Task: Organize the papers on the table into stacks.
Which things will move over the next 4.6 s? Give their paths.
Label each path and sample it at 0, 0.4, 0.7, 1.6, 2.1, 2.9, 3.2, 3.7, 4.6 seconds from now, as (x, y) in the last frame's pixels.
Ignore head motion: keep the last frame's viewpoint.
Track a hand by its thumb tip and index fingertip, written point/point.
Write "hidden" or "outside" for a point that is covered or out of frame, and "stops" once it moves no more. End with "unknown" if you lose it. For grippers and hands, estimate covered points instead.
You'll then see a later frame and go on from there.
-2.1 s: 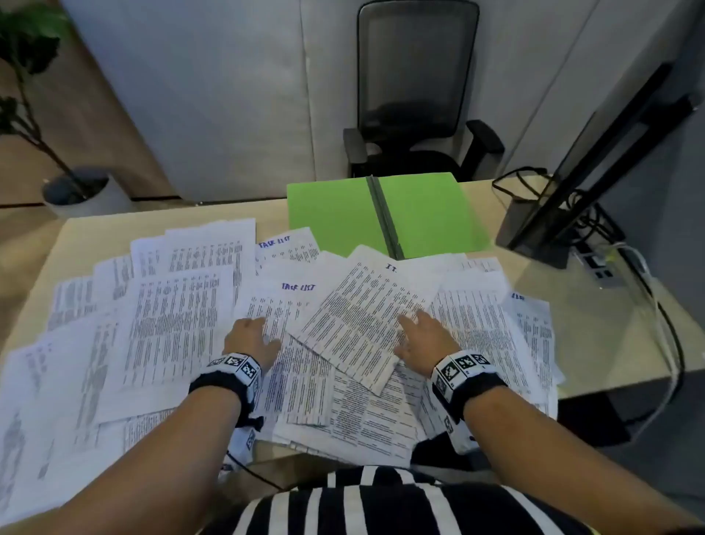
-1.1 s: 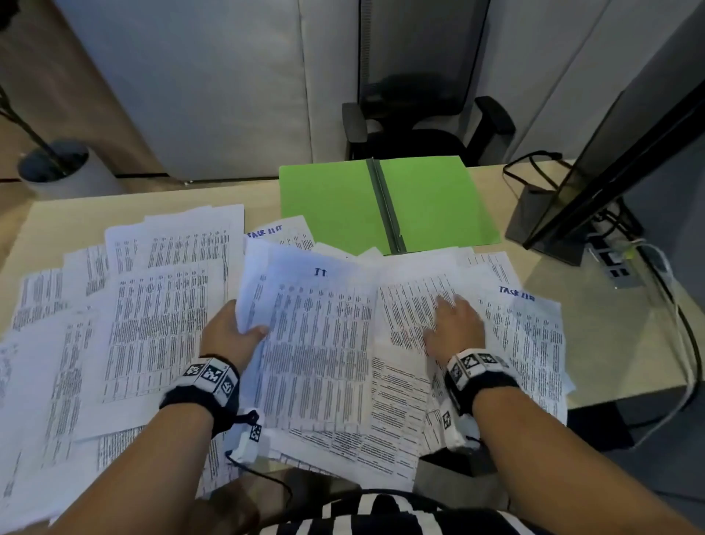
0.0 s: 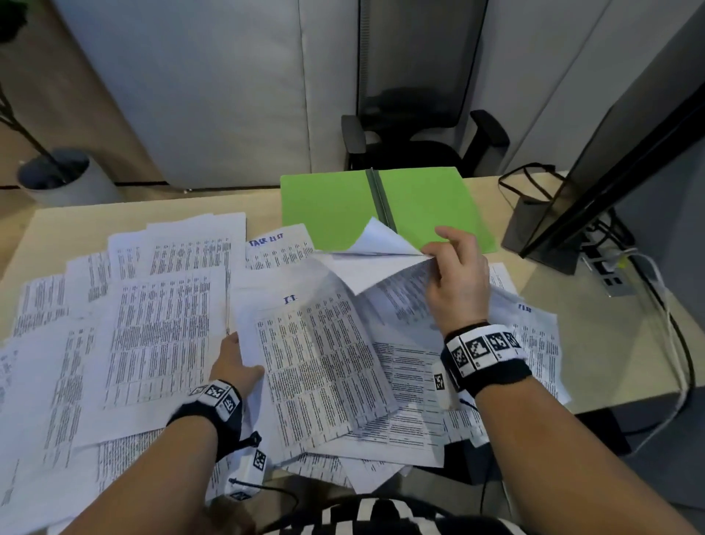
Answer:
thick stack of printed papers: (317, 359) (307, 381) (304, 400) (316, 349) (316, 279) (298, 359) (294, 354) (325, 302) (313, 322)
left hand: (259, 367)/(236, 333) (238, 375)/(259, 356) (247, 363)/(241, 378) (271, 344)/(246, 296) (263, 296)/(245, 247) (250, 365)/(249, 366) (249, 366)/(243, 359) (294, 316)/(284, 303) (274, 338)/(255, 320)
right hand: (437, 263)/(427, 250) (377, 266)/(387, 244) (346, 265)/(346, 246) (366, 331)/(363, 309) (378, 290)/(377, 248) (390, 354)/(389, 331) (393, 348)/(389, 335) (380, 298)/(377, 301) (417, 260)/(423, 247)

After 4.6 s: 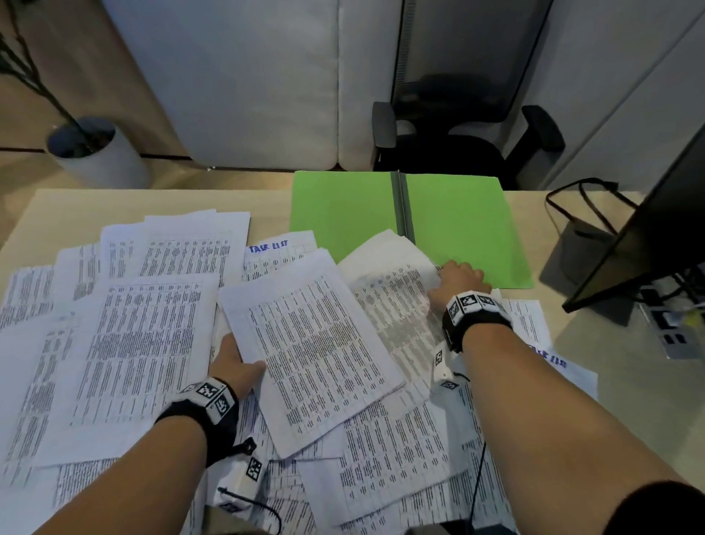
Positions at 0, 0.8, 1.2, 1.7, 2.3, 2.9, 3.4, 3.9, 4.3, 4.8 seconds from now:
thick stack of printed papers: (308, 347) (307, 396) (293, 403) (286, 404) (302, 349) (270, 334) (276, 326) (263, 334) (257, 365) (259, 375)
left hand: (262, 363)/(245, 338) (242, 376)/(238, 357) (255, 382)/(238, 366) (214, 345)/(222, 353) (232, 357)/(224, 320) (218, 352)/(189, 308) (223, 351)/(206, 318) (202, 362)/(197, 351) (195, 397)/(189, 396) (203, 397)/(188, 370)
right hand: (436, 289)/(445, 273) (349, 296)/(349, 285) (361, 346)/(371, 350) (306, 329)/(314, 329) (349, 370)/(371, 332) (345, 357)/(345, 317) (344, 360)/(335, 344) (406, 370)/(413, 352) (406, 392)/(432, 372) (376, 299)/(366, 288)

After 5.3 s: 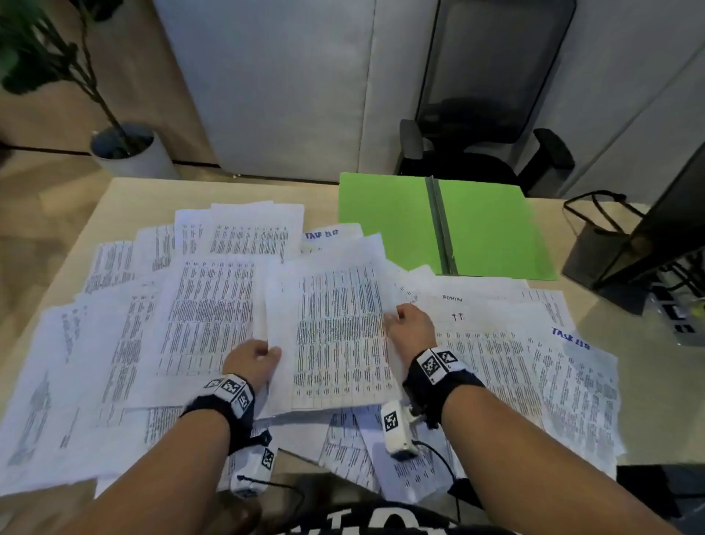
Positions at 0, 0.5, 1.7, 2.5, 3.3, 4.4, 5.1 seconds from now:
thick stack of printed papers: (331, 329) (328, 334) (363, 344) (375, 341) (351, 336) stops
printed sheet headed TASK LIST: (576, 392) (576, 392) (576, 392) (576, 392) (483, 347) (467, 323) (467, 323)
left hand: (277, 341)/(270, 349) (281, 345)/(257, 309) (315, 355)/(308, 335) (321, 337)/(307, 329) (311, 347)/(290, 325) (313, 348)/(294, 326) (312, 348)/(295, 328)
right hand: (387, 315)/(391, 323) (391, 329)/(386, 319) (511, 268)/(511, 268) (443, 312)/(441, 322) (466, 357)/(448, 323) (498, 354)/(523, 330) (542, 314)/(534, 292)

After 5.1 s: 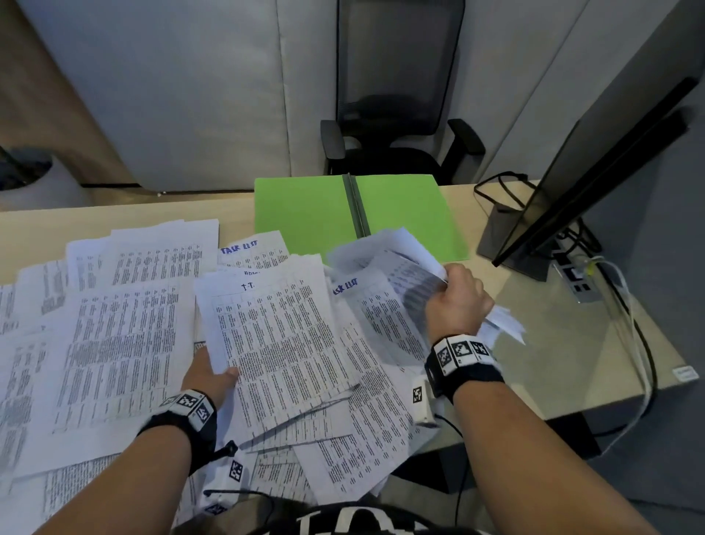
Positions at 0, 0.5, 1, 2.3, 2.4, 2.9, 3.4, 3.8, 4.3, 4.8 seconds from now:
thick stack of printed papers: (278, 347) (241, 341) (250, 360) (266, 374) (263, 361) (226, 269) (235, 284) (232, 283) (245, 283) (235, 294)
left hand: (236, 368)/(216, 349) (185, 352)/(164, 333) (164, 382)/(144, 367) (218, 378)/(176, 336) (206, 366)/(183, 326) (174, 312)/(143, 258) (175, 283)/(150, 255) (170, 297)/(139, 259) (192, 286)/(160, 261) (201, 297)/(190, 271)
right hand: (449, 296)/(441, 276) (370, 236)/(376, 235) (347, 331)/(358, 316) (327, 361)/(322, 331) (328, 353)/(339, 314) (311, 295)/(310, 237) (310, 297)/(313, 235) (310, 277)/(308, 230) (316, 273)/(318, 206) (271, 259)/(244, 245)

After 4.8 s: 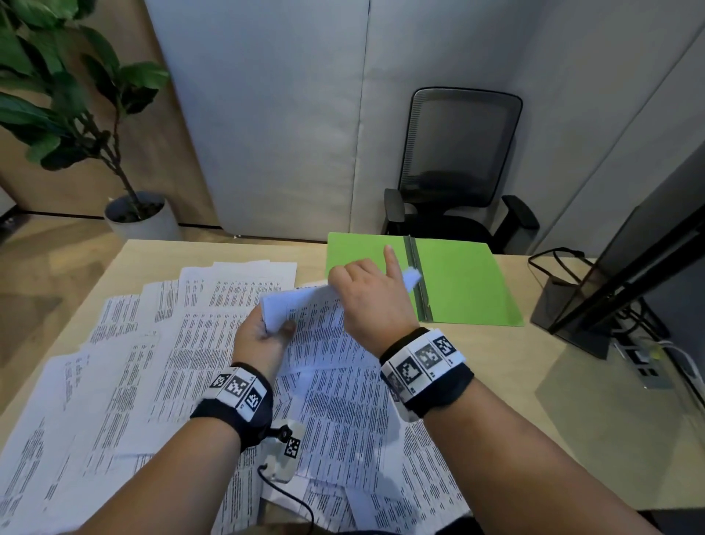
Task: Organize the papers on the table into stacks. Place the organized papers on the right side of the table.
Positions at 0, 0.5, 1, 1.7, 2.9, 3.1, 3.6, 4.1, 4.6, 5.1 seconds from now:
thick stack of printed papers: (325, 322) (335, 309) (347, 334) (349, 293) (489, 402) (496, 401) (530, 396) stops
thin stack of printed papers: hidden hidden hidden hidden (354, 414) (354, 414) (354, 414) (354, 414) (349, 409) (346, 318)
left hand: (296, 321)/(292, 299) (269, 310)/(255, 304) (280, 320)/(253, 276) (306, 317)/(299, 296) (337, 427)/(343, 370) (334, 428)/(343, 371) (332, 428)/(343, 372) (327, 430)/(312, 374) (315, 430)/(314, 381) (273, 386)/(280, 366)
right hand: (360, 297)/(338, 284) (411, 306)/(407, 285) (409, 314)/(408, 308) (397, 313)/(403, 291) (549, 414)/(553, 385) (501, 392)/(505, 362) (473, 392)/(458, 372) (430, 396)/(440, 353) (460, 342)/(461, 343) (391, 303)/(405, 286)

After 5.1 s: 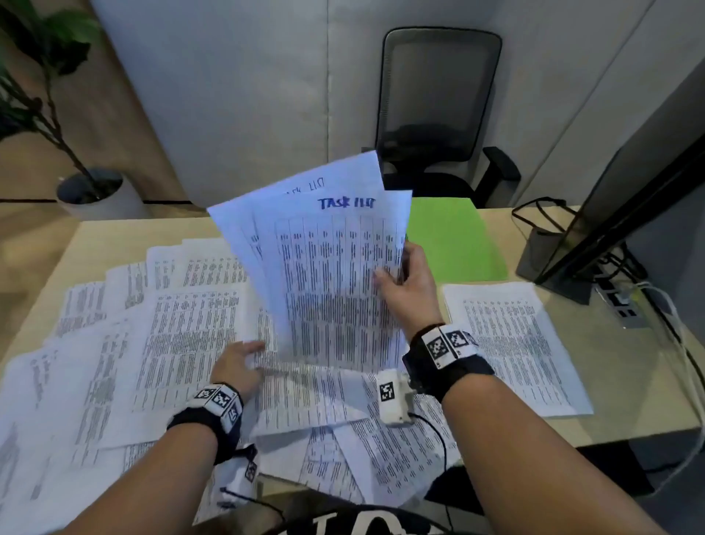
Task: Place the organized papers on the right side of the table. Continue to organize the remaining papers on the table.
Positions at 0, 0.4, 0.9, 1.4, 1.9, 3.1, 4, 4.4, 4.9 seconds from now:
thin stack of printed papers: (331, 287) (321, 365) (311, 373) (288, 372) (282, 364) (300, 279) (325, 289) (412, 322) (491, 343)
left hand: (260, 364)/(265, 342) (236, 348)/(248, 393) (272, 373)/(255, 362) (237, 392)/(225, 368) (229, 381)/(221, 369) (245, 310)/(218, 266) (285, 308)/(268, 289) (369, 346)/(363, 319) (344, 383)/(361, 341)
right hand: (375, 268)/(389, 248) (361, 336)/(374, 322) (361, 344)/(357, 336) (398, 349)/(406, 347) (407, 316)/(405, 311) (349, 292)/(365, 248) (376, 303)/(375, 295) (479, 315)/(473, 311) (554, 340)/(552, 339)

